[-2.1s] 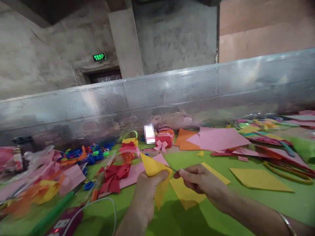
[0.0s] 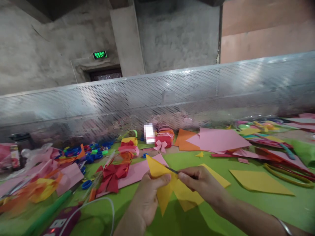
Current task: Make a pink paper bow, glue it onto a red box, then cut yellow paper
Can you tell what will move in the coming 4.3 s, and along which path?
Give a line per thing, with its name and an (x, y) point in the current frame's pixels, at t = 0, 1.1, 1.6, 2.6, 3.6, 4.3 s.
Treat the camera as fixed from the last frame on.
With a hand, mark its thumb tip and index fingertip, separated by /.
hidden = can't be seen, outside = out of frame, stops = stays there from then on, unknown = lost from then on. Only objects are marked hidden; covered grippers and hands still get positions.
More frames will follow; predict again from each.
folded yellow paper: (162, 182) (167, 184) (170, 190) (174, 195) (177, 199) (179, 201)
left hand: (174, 174)/(170, 170) (174, 171)/(171, 169) (177, 173)/(175, 170) (182, 177)/(181, 174) (185, 181)/(183, 177) (189, 187)/(187, 185)
right hand: (177, 174)/(189, 186) (175, 175)/(176, 187) (175, 176)/(172, 185) (176, 173)/(172, 184) (178, 173)/(173, 185) (179, 172)/(178, 188)

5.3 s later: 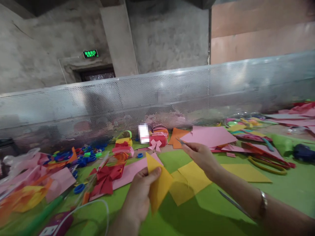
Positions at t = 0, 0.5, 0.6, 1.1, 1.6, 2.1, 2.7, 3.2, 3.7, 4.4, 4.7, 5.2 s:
folded yellow paper: (158, 184) (142, 171) (140, 169) (152, 174) (167, 175) (162, 180) (168, 173) (163, 177) (167, 176) (168, 169) (170, 170) (170, 175)
small metal scissors: (182, 142) (214, 156) stops
overlapping yellow paper sheets: (190, 182) (186, 186) (185, 187) (196, 164) (200, 162) stops

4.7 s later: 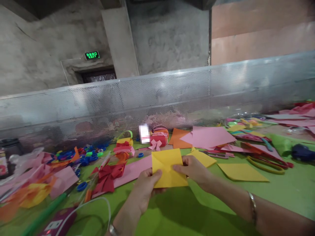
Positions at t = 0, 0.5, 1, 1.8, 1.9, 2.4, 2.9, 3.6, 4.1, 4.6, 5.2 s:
folded yellow paper: (169, 168) (169, 173) (165, 165) (158, 175) (163, 180) (180, 194) (180, 182) (184, 185) (185, 185) (190, 189) (189, 204)
left hand: (164, 170)/(164, 170) (162, 171)/(163, 173) (151, 162)/(153, 160) (150, 163)/(151, 163) (155, 163)/(154, 162) (179, 180)/(175, 174) (174, 178)/(177, 183) (178, 185)/(178, 198) (178, 191)/(182, 197) (183, 194)/(184, 202) (176, 173)/(176, 185)
right hand: (170, 167)/(171, 169) (176, 165)/(179, 166) (176, 163)/(173, 163) (179, 176)/(168, 176) (175, 174)/(167, 174) (171, 163)/(175, 170) (176, 155)/(179, 163) (175, 155)/(182, 163) (176, 156)/(183, 162) (177, 158)/(181, 163) (171, 168)/(171, 171)

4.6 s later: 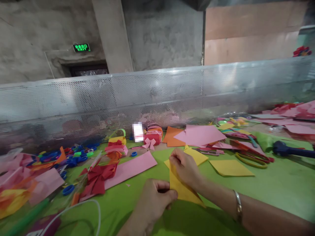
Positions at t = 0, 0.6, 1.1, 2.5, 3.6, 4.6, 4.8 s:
folded yellow paper: (183, 188) (183, 203) (169, 195) (159, 174) (165, 175) (163, 174) (162, 173)
left hand: (176, 193)/(177, 202) (169, 172)/(169, 185) (163, 172)/(155, 177) (154, 169)/(154, 166) (152, 178)/(156, 167) (160, 176)/(156, 171) (160, 175)/(155, 173)
right hand: (171, 157)/(175, 162) (164, 167)/(165, 171) (159, 176)/(173, 181) (171, 168)/(164, 165) (173, 174)/(165, 172) (168, 160)/(172, 169) (167, 159)/(172, 170)

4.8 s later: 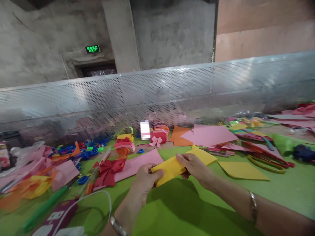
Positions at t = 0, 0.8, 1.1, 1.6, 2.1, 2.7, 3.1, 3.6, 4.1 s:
folded yellow paper: (169, 170) (167, 170) (168, 171) (172, 183) (158, 165) (184, 151) (180, 154) (168, 169) (173, 173)
left hand: (166, 171)/(162, 169) (166, 173)/(162, 168) (167, 166)/(166, 172) (165, 172)/(160, 183) (153, 162)/(153, 172) (144, 159)/(145, 159) (154, 162)/(154, 163) (171, 171)/(170, 172) (167, 170)/(168, 165)
right hand: (174, 156)/(178, 167) (172, 166)/(176, 166) (172, 167)/(178, 168) (171, 174)/(170, 172) (185, 154)/(190, 159) (185, 150)/(188, 155) (181, 151)/(182, 155) (170, 168)/(173, 174) (175, 170)/(171, 166)

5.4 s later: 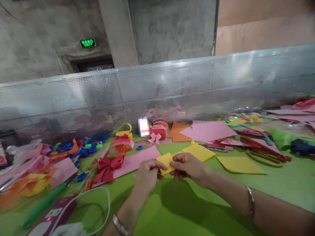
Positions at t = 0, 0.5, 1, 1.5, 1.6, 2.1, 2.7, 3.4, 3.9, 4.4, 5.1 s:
folded yellow paper: (166, 163) (165, 175) (165, 164) (170, 182) (170, 186) (172, 191) (173, 186) (168, 175) (168, 167) (170, 168) (165, 166)
left hand: (159, 169)/(166, 169) (166, 165)/(168, 164) (166, 165)/(165, 164) (170, 181)/(168, 179) (170, 185)/(169, 183) (171, 191)/(166, 188) (174, 183)/(169, 181) (168, 166)/(166, 172) (169, 164)/(168, 168) (170, 170)/(168, 176) (165, 163)/(164, 167)
right hand: (167, 163)/(173, 167) (170, 170)/(174, 179) (170, 161)/(169, 168) (173, 173)/(171, 177) (175, 175)/(172, 180) (176, 178)/(172, 180) (171, 171)/(176, 178) (169, 171)/(179, 177) (169, 164)/(179, 171) (172, 158)/(181, 166) (169, 158)/(177, 170)

